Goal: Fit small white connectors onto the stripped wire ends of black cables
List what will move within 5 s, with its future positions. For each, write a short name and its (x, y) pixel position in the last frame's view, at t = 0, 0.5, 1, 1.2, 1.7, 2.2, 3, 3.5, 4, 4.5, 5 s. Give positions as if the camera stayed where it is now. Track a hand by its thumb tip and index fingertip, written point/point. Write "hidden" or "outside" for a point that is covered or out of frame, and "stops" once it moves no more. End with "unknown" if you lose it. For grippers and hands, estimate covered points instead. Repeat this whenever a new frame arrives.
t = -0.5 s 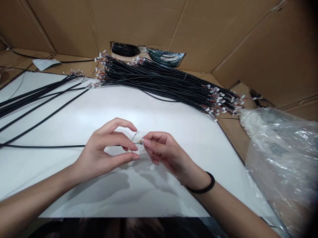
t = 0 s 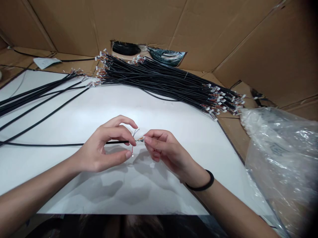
black cable with stripped wire ends: (52, 145) (52, 143) (53, 142) (55, 142) (54, 142) (54, 142) (54, 145) (52, 148) (44, 149) stops
small white connector: (144, 139) (144, 139) (142, 142) (141, 144) (141, 144) (140, 144) (137, 145) (140, 138) (140, 140) (141, 141) (142, 146)
left hand: (130, 150)/(135, 148) (130, 149)/(135, 150) (136, 148)/(132, 152) (135, 149)/(130, 154) (135, 148)/(129, 154) (132, 146)/(128, 155) (133, 146)/(132, 152) (131, 143)/(135, 143) (125, 140)/(134, 138) (128, 142)/(130, 132) (130, 149)/(134, 138)
right hand: (144, 138)/(146, 145) (144, 138)/(143, 144) (140, 142)/(141, 147) (140, 143)/(140, 149) (141, 143)/(141, 149) (139, 143)/(139, 149) (134, 146)/(136, 150) (139, 137)/(142, 146) (139, 139)/(139, 142) stops

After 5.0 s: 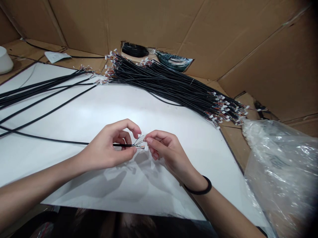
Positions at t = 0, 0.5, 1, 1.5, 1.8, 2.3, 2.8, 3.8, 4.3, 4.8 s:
black cable with stripped wire ends: (56, 140) (55, 140) (56, 140) (54, 153) (55, 151) (57, 152) (56, 151) (57, 154) (54, 154) (53, 152)
small white connector: (146, 147) (146, 143) (147, 140) (148, 140) (148, 141) (147, 138) (146, 138) (147, 138) (145, 137) (145, 139)
left hand: (135, 148)/(139, 138) (132, 146)/(141, 131) (137, 140)/(137, 135) (137, 139)/(136, 137) (136, 138)/(141, 140) (137, 141)/(142, 143) (134, 138)/(144, 144) (134, 139)/(144, 142) (135, 140)/(144, 143) (135, 141)/(143, 143)

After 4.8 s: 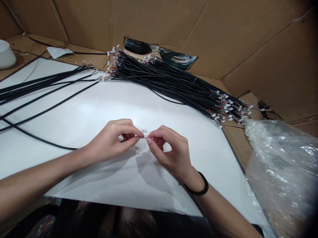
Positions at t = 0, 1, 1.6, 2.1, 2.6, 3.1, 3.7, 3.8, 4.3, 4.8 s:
black cable with stripped wire ends: (56, 145) (59, 145) (58, 148) (58, 148) (58, 149) (58, 151) (55, 148) (56, 148) (53, 153) (47, 155)
small white connector: (147, 135) (147, 137) (145, 137) (144, 138) (143, 139) (142, 141) (142, 138) stops
left hand: (137, 138)/(144, 139) (141, 141)/(142, 143) (141, 139)/(137, 144) (140, 138)/(133, 145) (142, 140)/(136, 146) (138, 142)/(136, 148) (135, 139)/(139, 143) stops
right hand: (149, 138)/(148, 142) (147, 136)/(148, 139) (146, 133)/(146, 144) (145, 135)/(146, 145) (144, 135)/(143, 146) (144, 141)/(141, 148) (143, 137)/(142, 145) (143, 138)/(142, 145) (146, 139)/(142, 145) (144, 137)/(144, 146)

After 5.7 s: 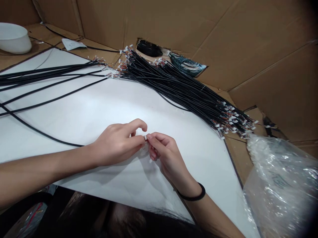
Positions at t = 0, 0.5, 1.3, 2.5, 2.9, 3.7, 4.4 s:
black cable with stripped wire ends: (60, 141) (59, 139) (64, 140) (67, 140) (67, 142) (65, 141) (64, 138)
left hand: (141, 139)/(140, 143) (139, 134)/(141, 135) (147, 136)/(148, 140) (145, 135)/(143, 140) (143, 137)/(139, 142) (142, 137)/(138, 142) (141, 136)/(143, 135)

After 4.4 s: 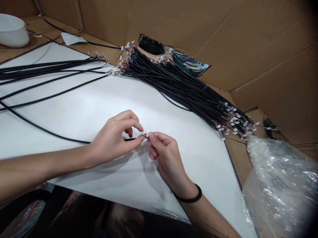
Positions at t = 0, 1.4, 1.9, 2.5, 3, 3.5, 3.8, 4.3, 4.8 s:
black cable with stripped wire ends: (62, 137) (65, 135) (67, 134) (65, 136) (66, 135) (64, 138) (64, 140) (64, 142) (55, 141)
left hand: (142, 136)/(143, 134) (145, 139)/(145, 145) (145, 146)/(141, 150) (145, 144)/(143, 147) (146, 141)/(143, 146) (146, 142)/(143, 147) (147, 141)/(142, 148) (147, 139)/(142, 143) (146, 138)/(142, 146)

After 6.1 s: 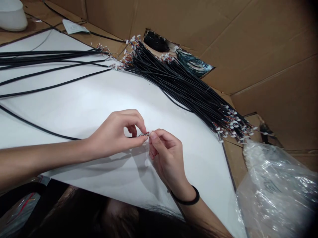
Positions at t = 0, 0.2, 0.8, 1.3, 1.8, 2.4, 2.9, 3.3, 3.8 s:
right hand: (151, 133)/(149, 140) (150, 133)/(148, 139) (149, 133)/(146, 139) (149, 134)/(145, 135) (148, 134)/(143, 137) (145, 135)/(141, 141) (149, 132)/(147, 142) (149, 133)/(148, 141) (147, 134)/(145, 143)

